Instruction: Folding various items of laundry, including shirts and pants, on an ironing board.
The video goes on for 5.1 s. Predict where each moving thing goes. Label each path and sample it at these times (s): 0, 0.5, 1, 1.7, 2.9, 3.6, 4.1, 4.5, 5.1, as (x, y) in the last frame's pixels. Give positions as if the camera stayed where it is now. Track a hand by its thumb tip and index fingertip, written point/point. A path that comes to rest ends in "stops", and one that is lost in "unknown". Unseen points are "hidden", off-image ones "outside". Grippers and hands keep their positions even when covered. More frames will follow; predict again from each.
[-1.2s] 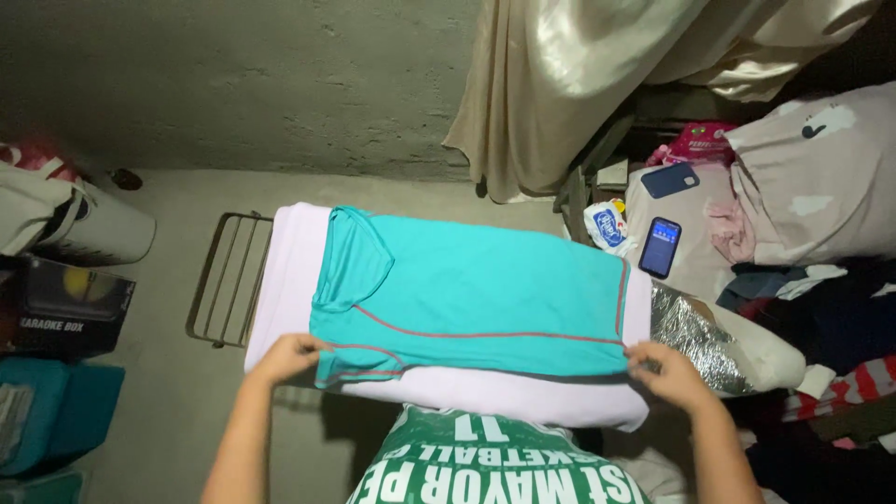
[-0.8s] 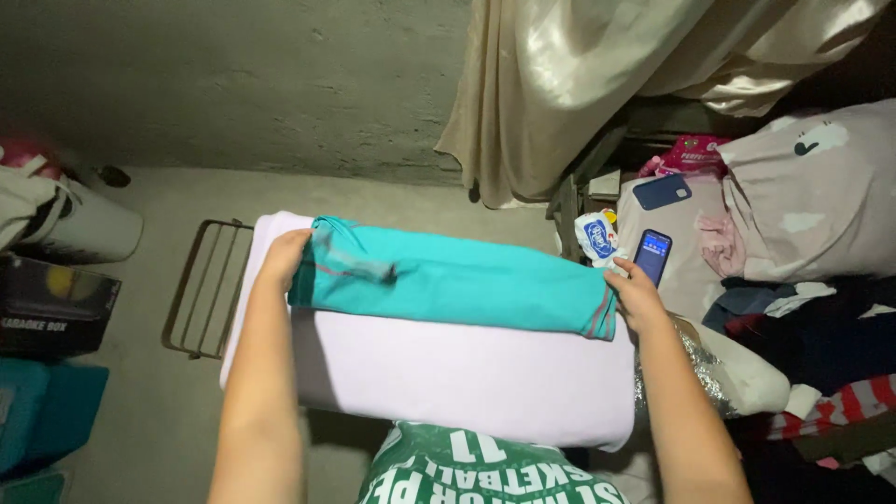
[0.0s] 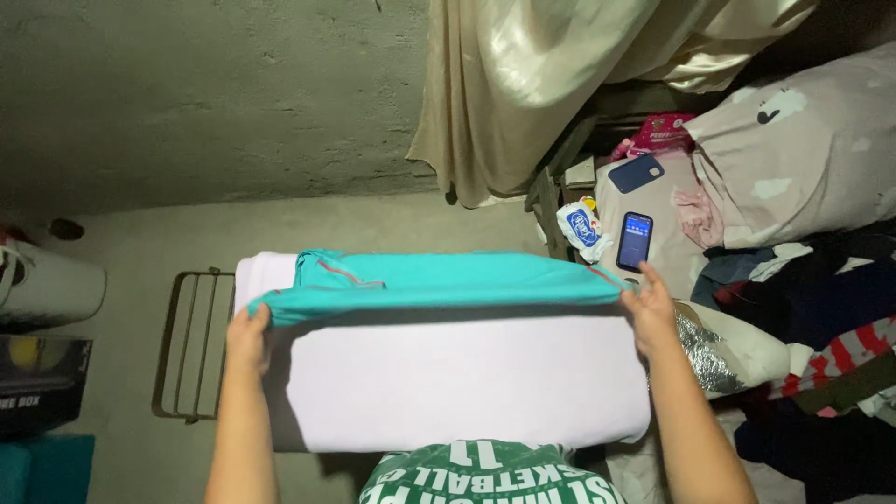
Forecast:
turquoise shirt with red seams: (448, 281) (450, 133) (466, 151) (468, 301) (411, 334) (506, 347) (486, 353) (488, 354) (496, 357)
left hand: (265, 303)/(272, 297) (225, 100)/(223, 89) (246, 90)/(255, 103) (299, 346)/(295, 339) (392, 311)/(387, 287) (334, 269)/(339, 273) (343, 271)/(366, 268) (324, 273)/(350, 271) (330, 299)/(305, 299)
right hand: (620, 293)/(639, 262) (675, 110)/(729, 38) (668, 116)/(699, 77) (623, 377)/(632, 342) (546, 322)/(530, 295) (705, 265)/(697, 255) (674, 307)/(678, 301) (686, 305)/(684, 302) (748, 268)/(739, 265)

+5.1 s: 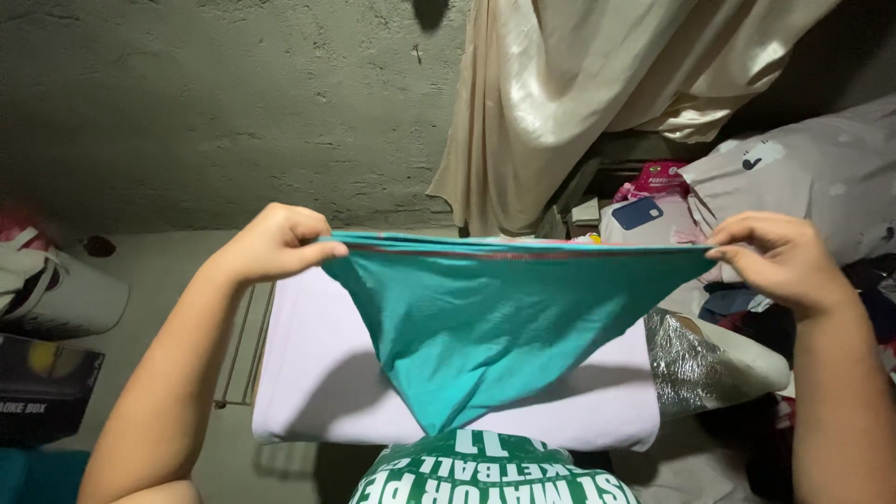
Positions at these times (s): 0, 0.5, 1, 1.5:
turquoise shirt with red seams: (490, 319) (485, 303) (522, 138) (523, 120)
left hand: (343, 255)/(321, 256) (346, 219)/(347, 205) (339, 15)/(342, 5) (347, 35)/(351, 30)
right hand: (723, 250)/(715, 246) (676, 227)/(677, 219) (781, 67)/(770, 52) (766, 79)/(763, 65)

